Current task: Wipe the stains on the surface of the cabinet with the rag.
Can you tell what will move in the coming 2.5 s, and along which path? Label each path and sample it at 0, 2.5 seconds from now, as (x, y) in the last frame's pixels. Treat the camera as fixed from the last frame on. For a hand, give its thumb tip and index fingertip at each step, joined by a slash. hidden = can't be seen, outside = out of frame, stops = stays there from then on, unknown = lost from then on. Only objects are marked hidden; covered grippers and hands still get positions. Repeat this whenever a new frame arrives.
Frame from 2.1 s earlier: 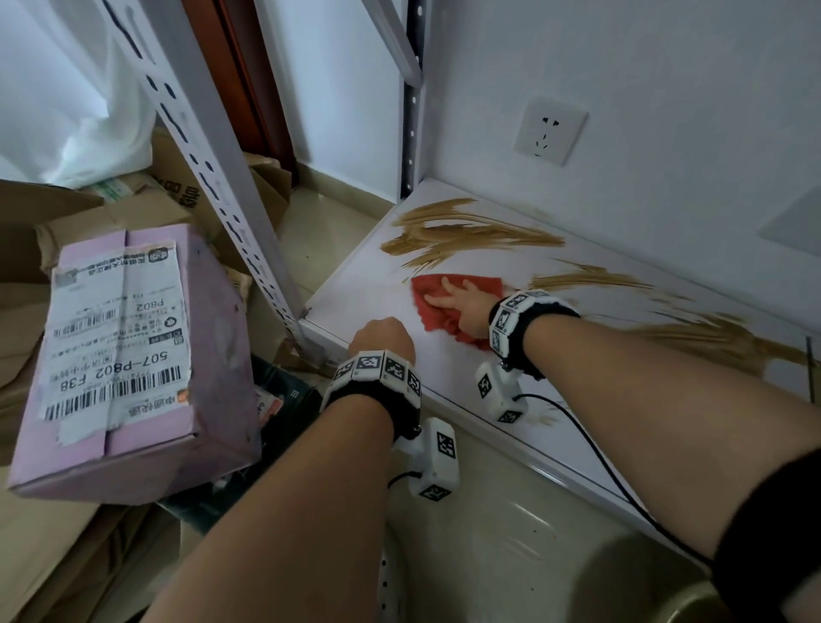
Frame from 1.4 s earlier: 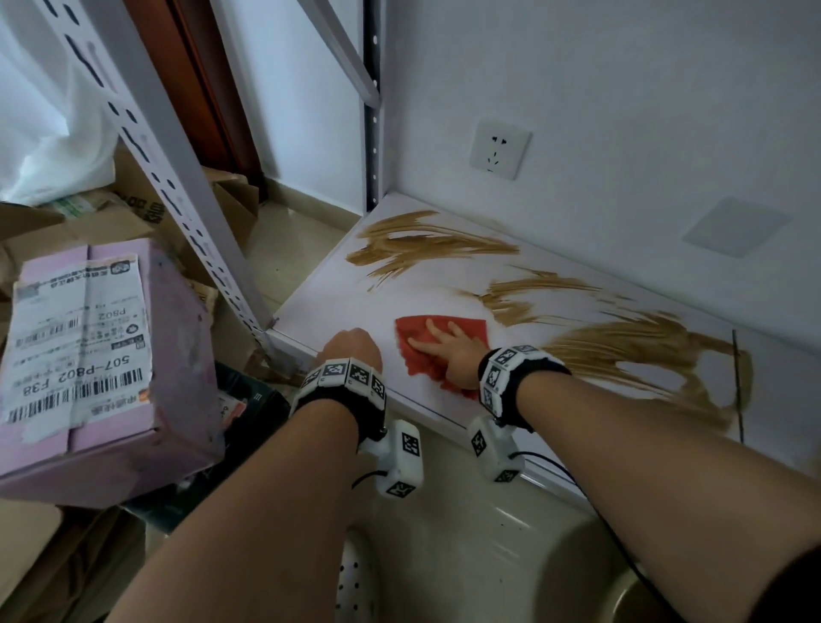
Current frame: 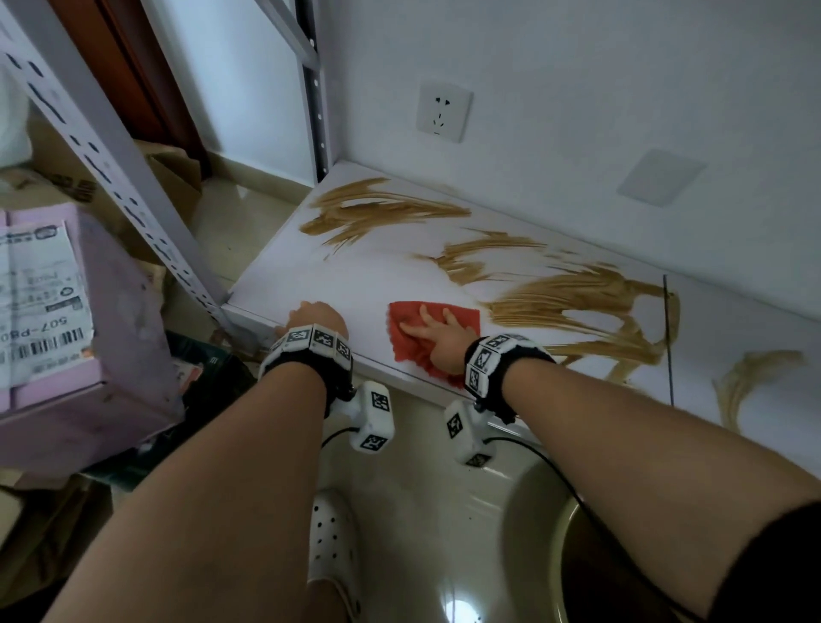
red rag: (432, 337) (344, 282)
left hand: (325, 330)/(313, 323) (368, 296)/(354, 290)
right hand: (442, 357)/(398, 327) (446, 330)/(449, 331)

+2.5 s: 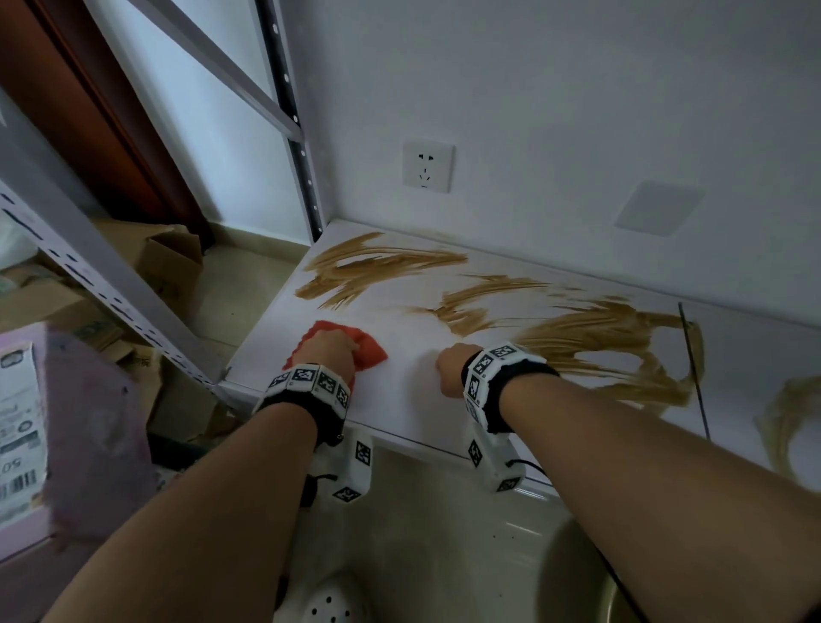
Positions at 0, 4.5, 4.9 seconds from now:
red rag: (340, 347) (365, 322) (382, 308)
left hand: (365, 360)/(352, 353) (305, 345)/(297, 341) (323, 334)/(313, 333)
right hand: (449, 390)/(453, 390) (350, 333)/(357, 298) (387, 338)/(357, 301)

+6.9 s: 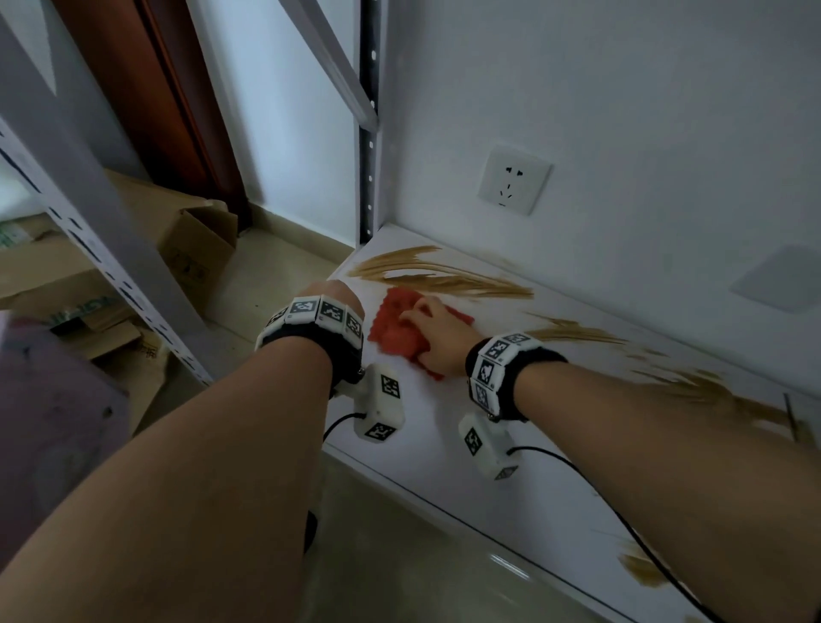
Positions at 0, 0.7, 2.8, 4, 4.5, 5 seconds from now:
red rag: (413, 329) (461, 293) (417, 342) (381, 308) (375, 274) (405, 319)
left hand: (345, 310)/(336, 310) (341, 308)/(345, 318) (349, 326)/(338, 324) (375, 318)/(376, 289) (376, 283)/(378, 266) (391, 310)/(407, 308)
right hand: (415, 358)/(398, 317) (459, 315)/(446, 287) (418, 373)/(390, 347) (464, 341)/(467, 331) (463, 337)/(460, 330) (471, 338)/(464, 330)

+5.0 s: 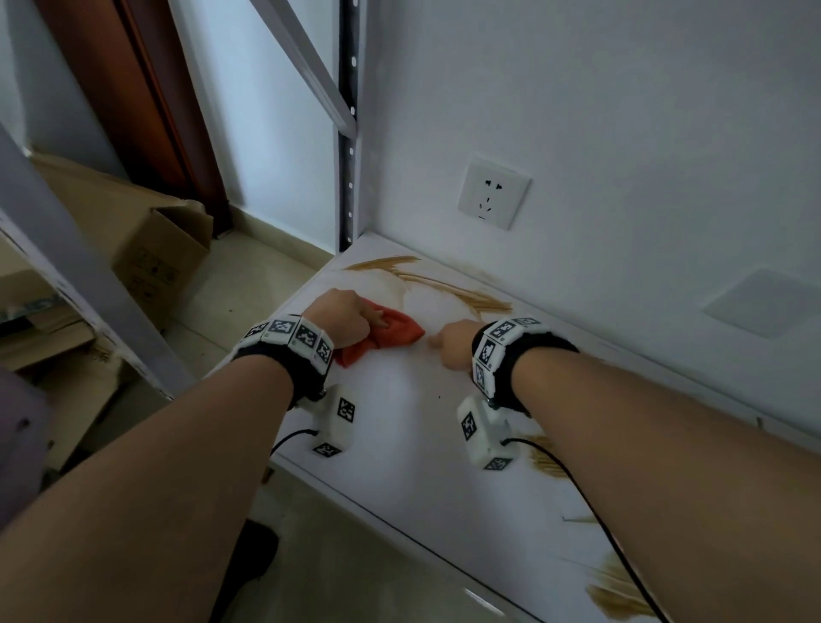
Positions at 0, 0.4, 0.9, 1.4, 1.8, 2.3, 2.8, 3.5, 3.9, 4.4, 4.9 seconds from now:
red rag: (381, 330) (372, 301) (413, 353) (435, 301) (441, 315) (446, 297) (456, 304) (423, 311) (394, 332) (458, 324) (406, 331)
left hand: (366, 320)/(384, 318) (375, 315)/(381, 290) (409, 351)/(414, 345) (417, 282)/(435, 284) (444, 274)/(448, 293) (422, 272)/(443, 285) (443, 259)/(453, 273) (319, 319)/(327, 310) (310, 330)/(312, 337) stops
right hand: (446, 352)/(440, 344) (460, 341)/(445, 340) (492, 340)/(483, 337) (491, 320)/(480, 305) (488, 318)/(485, 306) (494, 277)/(493, 278) (487, 272)/(459, 312) (417, 328)/(425, 299) (378, 376)/(351, 342) (447, 343)/(434, 312) (392, 341)/(374, 313)

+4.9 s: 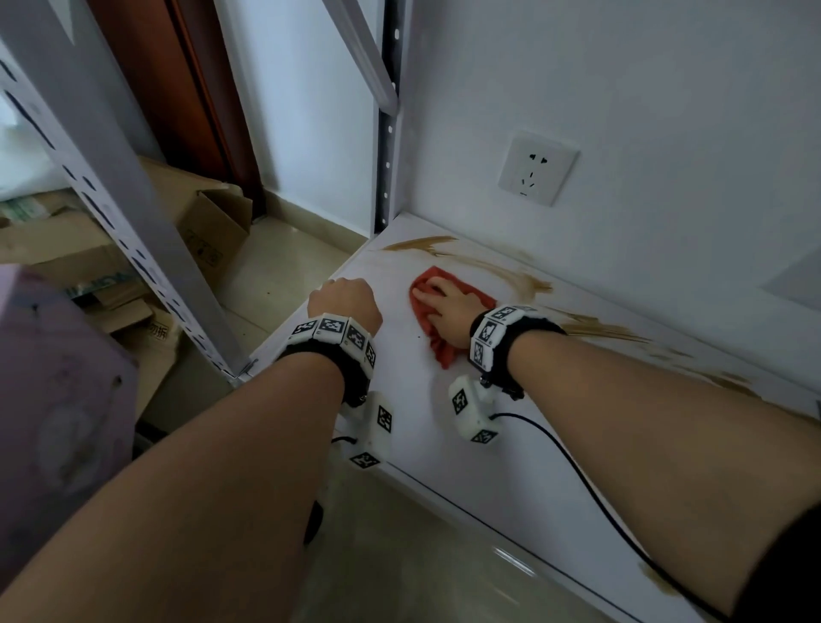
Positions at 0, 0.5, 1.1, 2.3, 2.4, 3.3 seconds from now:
red rag: (446, 310) (458, 341) (483, 310) (416, 389) (447, 390) (468, 348)
left hand: (358, 303)/(356, 309) (355, 299)/(358, 313) (351, 305)/(354, 317) (360, 311)/(367, 302) (357, 322)/(365, 309) (383, 329)/(409, 295)
right hand: (433, 320)/(414, 292) (456, 355)/(419, 326) (469, 322)/(450, 296) (423, 397)/(395, 382) (457, 399)/(415, 385) (475, 355)/(438, 332)

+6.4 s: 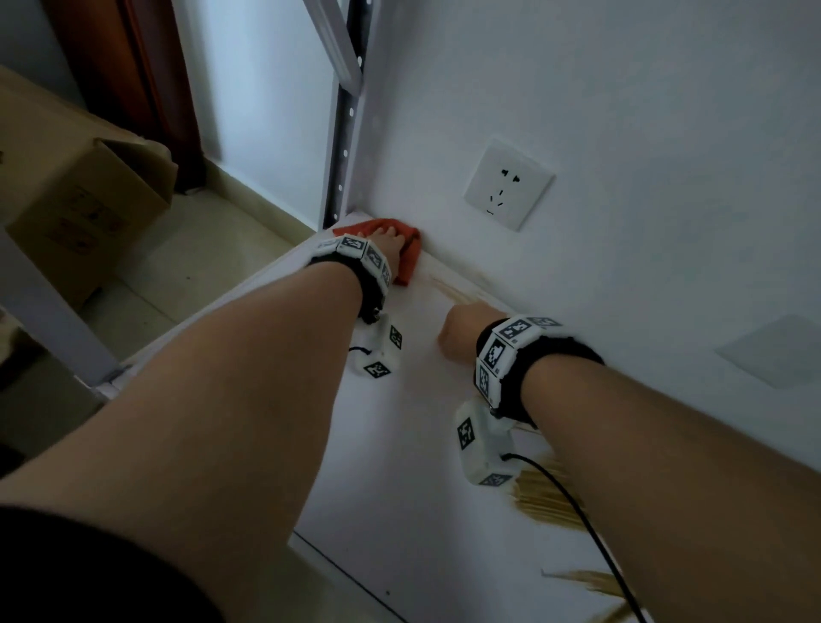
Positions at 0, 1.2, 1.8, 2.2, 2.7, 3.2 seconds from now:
red rag: (389, 244) (387, 297) (364, 272) (447, 283) (381, 301) (424, 287)
left hand: (394, 275)/(399, 235) (285, 272)/(292, 283) (298, 274)/(302, 274) (293, 271)/(294, 268) (295, 275)/(294, 269) (292, 274)/(292, 278)
right hand: (457, 330)/(461, 331) (380, 293)/(399, 270) (368, 298)/(345, 260) (438, 306)/(425, 267) (397, 323)/(362, 291) (416, 306)/(400, 272)

